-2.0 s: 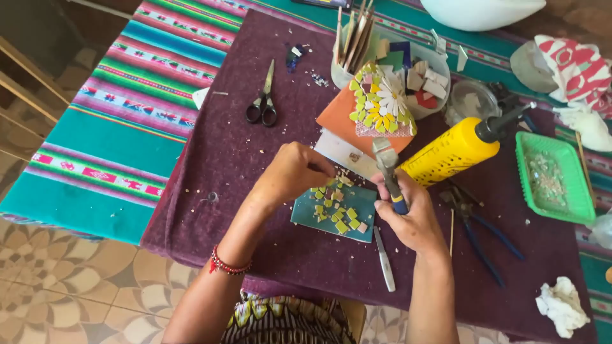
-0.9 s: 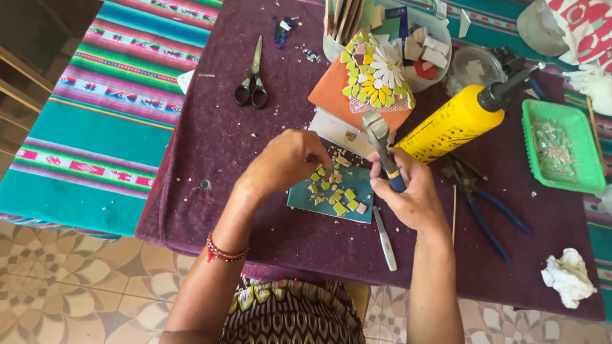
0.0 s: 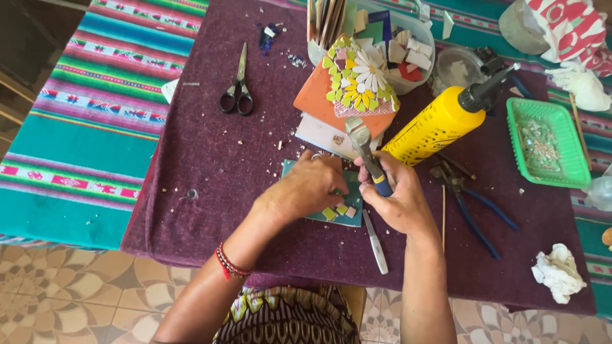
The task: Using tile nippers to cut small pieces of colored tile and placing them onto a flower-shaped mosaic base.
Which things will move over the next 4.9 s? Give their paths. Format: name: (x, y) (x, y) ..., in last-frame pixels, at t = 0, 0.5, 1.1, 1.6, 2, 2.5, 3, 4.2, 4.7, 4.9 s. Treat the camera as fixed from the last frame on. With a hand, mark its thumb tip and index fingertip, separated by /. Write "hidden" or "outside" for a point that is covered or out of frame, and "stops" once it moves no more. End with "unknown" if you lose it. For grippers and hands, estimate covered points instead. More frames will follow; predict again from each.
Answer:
tile nippers with blue and yellow handles: (371, 161) (367, 159) (360, 153) (361, 146) (354, 157) (365, 174) (393, 137) (364, 149) stops
small lime-green tile piece: hidden (350, 153) (327, 113) (365, 151) (384, 160) (382, 179) (321, 106) (321, 111) stops
left hand: (341, 201)/(346, 199) (354, 152)/(353, 140) (331, 122)/(329, 94) (367, 157)/(368, 146) (384, 166)/(387, 156) (375, 181)/(379, 178) (321, 112)/(315, 110) (315, 109)/(320, 104) stops
right hand: (364, 187)/(357, 169) (350, 173)/(348, 164) (342, 169)/(353, 158) (352, 158)/(357, 133) (334, 180)/(355, 114) (369, 230)/(329, 190) (368, 169)/(366, 170) (360, 173)/(375, 150) (360, 172)/(373, 158) (359, 173)/(374, 162)

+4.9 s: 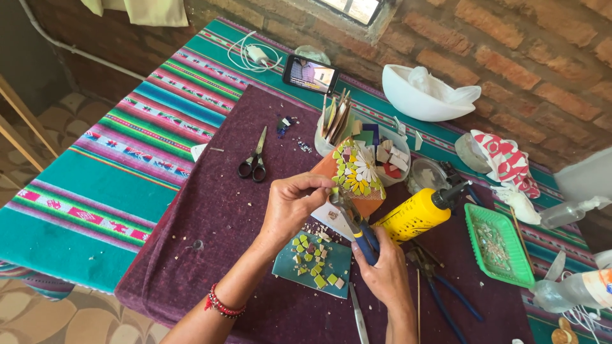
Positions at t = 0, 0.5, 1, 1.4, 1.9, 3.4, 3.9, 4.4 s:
left hand: (328, 187)/(335, 185) (330, 187)/(331, 180) (327, 185)/(325, 180) (325, 185)/(321, 182) (327, 183)/(325, 179) (331, 190)/(338, 187) (325, 185)/(330, 180) (331, 189)/(334, 188)
right hand: (353, 245)/(364, 238) (353, 242)/(366, 251) (353, 242)/(365, 238) (353, 244)/(364, 236) (355, 244)/(368, 234) (352, 247)/(365, 242) (355, 244)/(367, 242) (355, 246)/(368, 233)

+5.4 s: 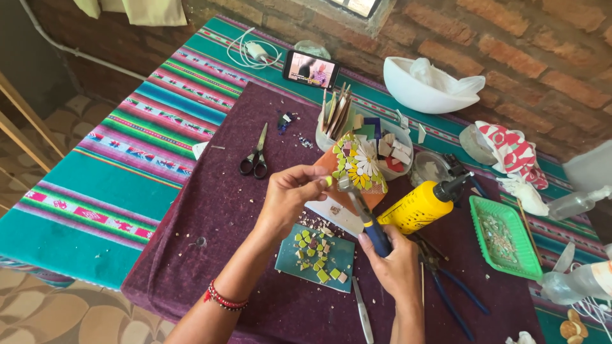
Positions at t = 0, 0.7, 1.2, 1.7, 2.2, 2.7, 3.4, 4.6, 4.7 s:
right hand: (360, 237)/(374, 250) (356, 241)/(368, 233) (356, 241)/(368, 233) (355, 241)/(368, 226) (355, 243)/(369, 236) (358, 241)/(369, 243) (355, 243)/(367, 230) (365, 251)/(371, 242) (366, 251)/(374, 247)

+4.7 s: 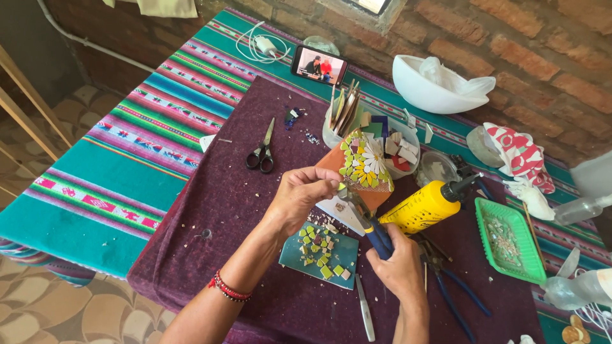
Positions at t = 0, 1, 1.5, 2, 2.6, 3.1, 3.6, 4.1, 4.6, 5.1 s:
small lime-green tile piece: (341, 186) (338, 181) (340, 183) (334, 174) (340, 181) (337, 179) (341, 181) (341, 183) (340, 180) (339, 174)
left hand: (337, 183)/(340, 179) (334, 177)/(333, 174) (338, 182)/(336, 177) (330, 174)/(329, 171) (336, 181)/(334, 179) (332, 180)/(333, 175) (337, 182)/(335, 178) (336, 183)/(336, 178) (335, 179)/(335, 176) (336, 179)/(335, 171)
right hand: (371, 249)/(378, 246) (371, 248)/(376, 230) (370, 248)/(377, 229) (371, 243)/(380, 248) (370, 245)/(375, 228) (369, 243)/(376, 239) (368, 245)/(374, 228) (367, 246)/(375, 237) (369, 244)/(378, 245) (372, 244)/(378, 232)

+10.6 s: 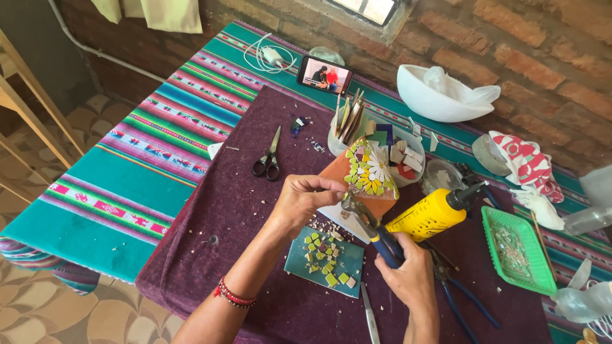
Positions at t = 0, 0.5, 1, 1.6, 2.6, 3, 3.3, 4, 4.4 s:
left hand: (343, 194)/(344, 187) (343, 193)/(342, 187) (343, 195)/(342, 188) (340, 187)/(340, 175) (341, 196)/(348, 190) (341, 200)/(348, 195) (339, 190)/(341, 184) (343, 190)/(342, 187) (344, 193)/(346, 187)

